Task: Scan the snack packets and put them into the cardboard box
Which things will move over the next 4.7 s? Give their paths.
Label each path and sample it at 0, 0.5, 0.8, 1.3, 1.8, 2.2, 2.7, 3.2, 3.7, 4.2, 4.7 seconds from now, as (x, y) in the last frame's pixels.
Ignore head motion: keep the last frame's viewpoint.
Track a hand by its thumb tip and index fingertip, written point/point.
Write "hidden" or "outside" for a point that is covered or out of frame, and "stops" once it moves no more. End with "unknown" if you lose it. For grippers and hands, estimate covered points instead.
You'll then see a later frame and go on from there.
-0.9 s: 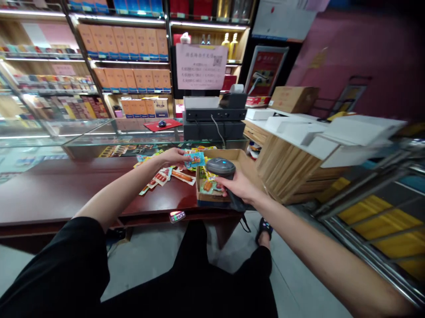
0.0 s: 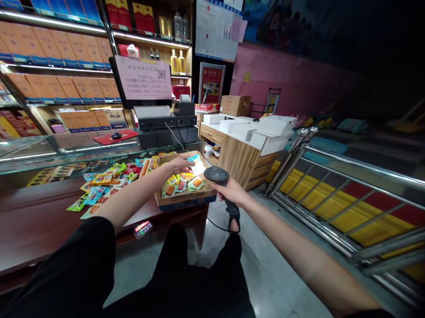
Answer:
gray barcode scanner: (217, 177) (202, 175) (174, 174) (141, 181) (143, 180) (164, 173) (199, 171) (196, 172) (158, 175) (145, 179) (156, 176)
blue snack packet: (197, 164) (147, 185) (147, 185) (147, 185) (147, 185) (147, 185) (147, 185) (147, 185) hidden hidden hidden
small yellow snack packet: hidden hidden hidden (121, 188) (122, 186) (128, 169) (182, 156) (186, 160) hidden hidden hidden
blue snack packet: hidden hidden hidden hidden hidden (120, 187) (120, 187) (120, 187) (120, 187) (125, 185) (148, 179)
left hand: (198, 166)/(196, 162) (181, 164)/(178, 161) (148, 168)/(144, 166) (119, 194)/(120, 186) (120, 195)/(123, 190) (135, 168)/(133, 170) (183, 159)/(182, 157) (181, 159)/(180, 158) (134, 172)/(133, 171) (133, 194)/(129, 185) unknown
right hand: (209, 185)/(211, 183) (195, 183)/(198, 181) (167, 184)/(171, 182) (136, 191)/(139, 188) (138, 190)/(140, 187) (159, 183)/(160, 181) (191, 181)/(194, 178) (189, 181)/(192, 179) (151, 186)/(155, 183) (139, 190)/(145, 189) (150, 187)/(154, 184)

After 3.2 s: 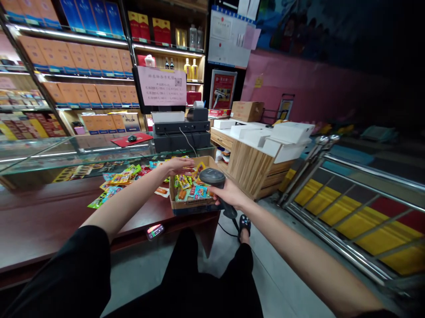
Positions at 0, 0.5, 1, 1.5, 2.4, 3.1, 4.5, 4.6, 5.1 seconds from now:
gray barcode scanner: (212, 178) (174, 179) (161, 182) (173, 179) (235, 188) (203, 182) (182, 177) (189, 175) (232, 176)
blue snack packet: (136, 189) (136, 189) (140, 187) (163, 182) (220, 170) (189, 192) hidden hidden hidden
long orange and yellow snack packet: (162, 192) (162, 192) (162, 192) (162, 192) (162, 192) (162, 192) (154, 177) (163, 171) (199, 171)
left hand: (196, 164)/(195, 163) (150, 175)/(149, 173) (147, 196)/(143, 187) unknown
right hand: (205, 187)/(207, 185) (168, 190)/(171, 187) (156, 193)/(161, 193) (167, 190)/(169, 188) (227, 196)/(229, 194) (197, 192)/(199, 190) (178, 187)/(180, 186) (184, 186)/(186, 185) (223, 184)/(223, 180)

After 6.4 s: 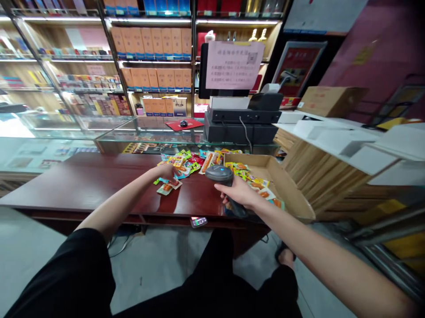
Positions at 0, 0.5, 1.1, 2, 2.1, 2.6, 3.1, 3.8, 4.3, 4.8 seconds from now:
gray barcode scanner: (219, 176) (213, 175) (286, 184) (271, 183) (256, 179) (209, 177) (206, 177) (297, 189) (320, 199) (234, 178)
yellow and orange snack packet: (174, 183) (169, 184) (245, 162) hidden hidden hidden hidden hidden hidden hidden
green snack packet: hidden hidden hidden hidden (168, 188) (168, 188) (171, 184) (254, 165) (273, 169) hidden
left hand: (175, 184)/(179, 176) (176, 183)/(177, 181) (246, 165)/(240, 159) (234, 165)/(228, 161) (221, 165)/(216, 162) (172, 187)/(171, 180) (171, 190)/(176, 184) (260, 169)/(253, 162) (283, 173)/(274, 166) (195, 169)/(192, 164)
right hand: (214, 186)/(216, 185) (208, 185)/(209, 183) (274, 194)/(272, 190) (262, 193)/(261, 190) (249, 190)/(248, 188) (204, 188)/(205, 184) (201, 188)/(202, 184) (284, 199)/(283, 195) (306, 208)/(303, 202) (228, 189)/(228, 186)

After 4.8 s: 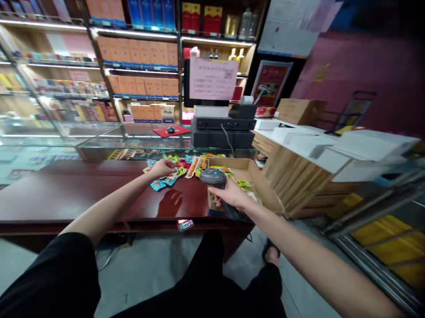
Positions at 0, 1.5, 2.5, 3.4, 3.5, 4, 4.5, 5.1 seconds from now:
gray barcode scanner: (214, 178) (255, 180) (295, 195) (209, 172) (201, 172) (177, 167) (203, 168) (288, 191)
blue snack packet: (158, 185) (220, 165) (256, 173) hidden hidden hidden hidden hidden
yellow snack packet: hidden hidden hidden hidden hidden (158, 164) (167, 161) (250, 177)
left hand: (180, 172)/(177, 168) (227, 168)/(222, 165) (251, 178)/(253, 176) (178, 167)/(178, 162) (169, 167)/(169, 163) (161, 168)/(158, 161) (172, 166)/(168, 162) (248, 179)/(243, 171)
right hand: (208, 189)/(208, 186) (245, 190)/(245, 186) (282, 203)/(279, 195) (204, 183)/(205, 181) (196, 182)/(197, 180) (173, 176)/(175, 175) (196, 179)/(197, 178) (277, 202)/(275, 197)

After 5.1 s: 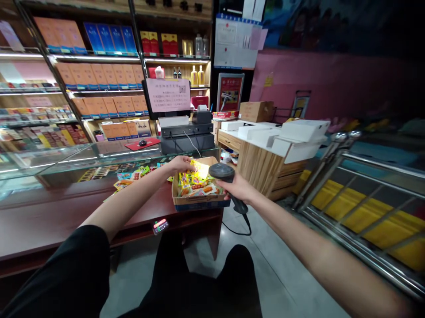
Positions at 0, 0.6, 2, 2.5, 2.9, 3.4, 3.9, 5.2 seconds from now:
gray barcode scanner: (222, 173) (203, 167) (195, 161) (205, 166) (202, 166) (211, 169) (212, 168) (198, 159)
long yellow snack packet: hidden (165, 170) (179, 155) (186, 156) (188, 156) hidden hidden hidden
long yellow snack packet: hidden hidden hidden hidden (173, 169) (190, 178) (189, 180) (203, 172)
left hand: (198, 170)/(194, 165) (171, 165)/(169, 163) (182, 152)/(180, 156) (188, 156)/(183, 156) (185, 158)/(183, 157) (190, 163)/(189, 162) (190, 165)/(186, 165) (168, 165)/(166, 165)
right hand: (215, 182)/(216, 180) (197, 173)/(198, 175) (190, 165)/(194, 162) (200, 168)/(203, 170) (198, 167)/(201, 168) (207, 171)/(208, 172) (209, 170)/(210, 172) (192, 159)/(195, 164)

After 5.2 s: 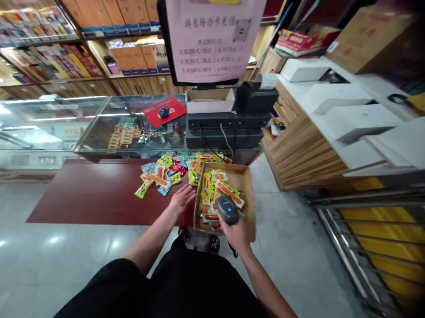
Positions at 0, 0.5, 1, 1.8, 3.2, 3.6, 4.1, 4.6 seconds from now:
gray barcode scanner: (227, 210) (183, 188) (185, 189) (254, 226) (235, 212) (192, 194) (176, 190) (196, 197)
long orange sausage packet: (156, 179) (158, 179) (160, 179) (221, 215) stops
blue snack packet: (165, 187) (165, 187) (165, 187) (165, 187) (165, 187) (165, 187) (164, 185) (182, 183)
right hand: (220, 214)/(222, 212) (176, 192)/(182, 188) (179, 192)/(184, 190) (247, 232)/(248, 226) (229, 218)/(230, 216) (186, 198)/(190, 196) (170, 194)/(176, 190) (191, 202)/(195, 198)

